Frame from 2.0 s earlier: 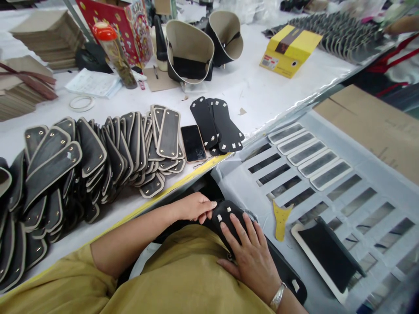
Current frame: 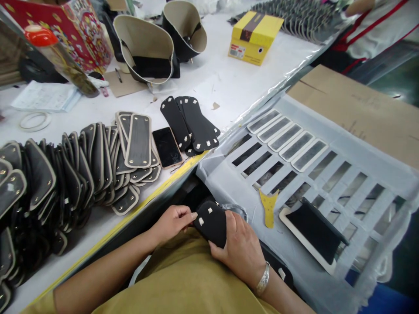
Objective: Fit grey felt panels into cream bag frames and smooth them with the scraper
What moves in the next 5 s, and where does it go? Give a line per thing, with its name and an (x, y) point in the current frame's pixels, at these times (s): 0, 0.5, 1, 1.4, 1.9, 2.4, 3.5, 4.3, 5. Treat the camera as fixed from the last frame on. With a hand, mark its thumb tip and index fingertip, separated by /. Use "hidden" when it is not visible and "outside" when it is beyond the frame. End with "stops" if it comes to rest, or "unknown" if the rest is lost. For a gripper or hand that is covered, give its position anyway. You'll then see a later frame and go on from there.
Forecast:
black bag with white-tabbed base panel: (236, 244) (235, 246) (236, 250) (231, 246) (230, 241) (229, 236) (222, 236) (243, 248) (241, 247)
left hand: (199, 215)/(189, 227) (196, 229)/(191, 223) (201, 229)/(193, 216) (198, 224)/(190, 218) (198, 212)/(190, 213) (200, 210)/(192, 212) (204, 210)/(207, 199) (214, 206)/(211, 209) (230, 225)/(231, 218)
right hand: (215, 238)/(224, 214) (211, 236)/(222, 211) (208, 236)/(221, 210) (205, 237)/(212, 210) (208, 239)/(200, 217) (200, 235)/(204, 207) (211, 201)/(210, 205) (305, 254)/(293, 245) (249, 253)/(250, 235)

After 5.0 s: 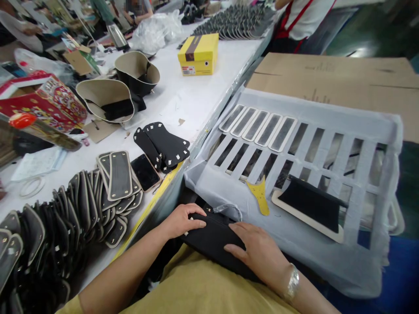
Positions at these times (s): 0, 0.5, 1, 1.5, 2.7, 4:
black bag with white-tabbed base panel: (219, 242) (228, 249) (229, 245) (231, 248) (235, 257) (224, 252)
left hand: (205, 224)/(207, 218) (204, 227)/(207, 218) (246, 283)/(254, 240) (263, 272)/(264, 245) (214, 249)/(223, 222) (191, 241)/(201, 218)
right hand: (228, 245)/(228, 228) (228, 232)/(225, 229) (277, 268)/(268, 248) (282, 273)/(270, 248) (273, 272)/(262, 246) (261, 286)/(252, 250)

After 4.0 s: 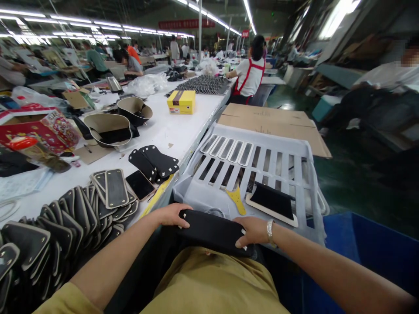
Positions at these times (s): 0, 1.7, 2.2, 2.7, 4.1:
black bag with white-tabbed base panel: (213, 232) hidden hidden (214, 229) (222, 232)

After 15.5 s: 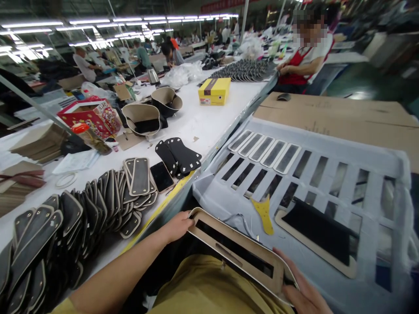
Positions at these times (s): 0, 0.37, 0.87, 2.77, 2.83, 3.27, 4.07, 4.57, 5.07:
black bag shell with cream lining: (237, 256) (235, 252) (229, 250) (226, 246) stops
cream-framed panel with black flap: (317, 234) (317, 234) (317, 234) (317, 234) (317, 234) (315, 228) (345, 209) (265, 191) (240, 218)
left hand: (194, 222)/(198, 224) (193, 221)/(200, 221) (193, 223)/(197, 215) unknown
right hand: (282, 282)/(271, 251) (283, 282)/(268, 256) (274, 281)/(266, 255) (344, 246)/(340, 248) (348, 245)/(345, 247) (352, 239)/(352, 241) (380, 217)/(384, 223) (416, 225)/outside (288, 251)/(293, 194)

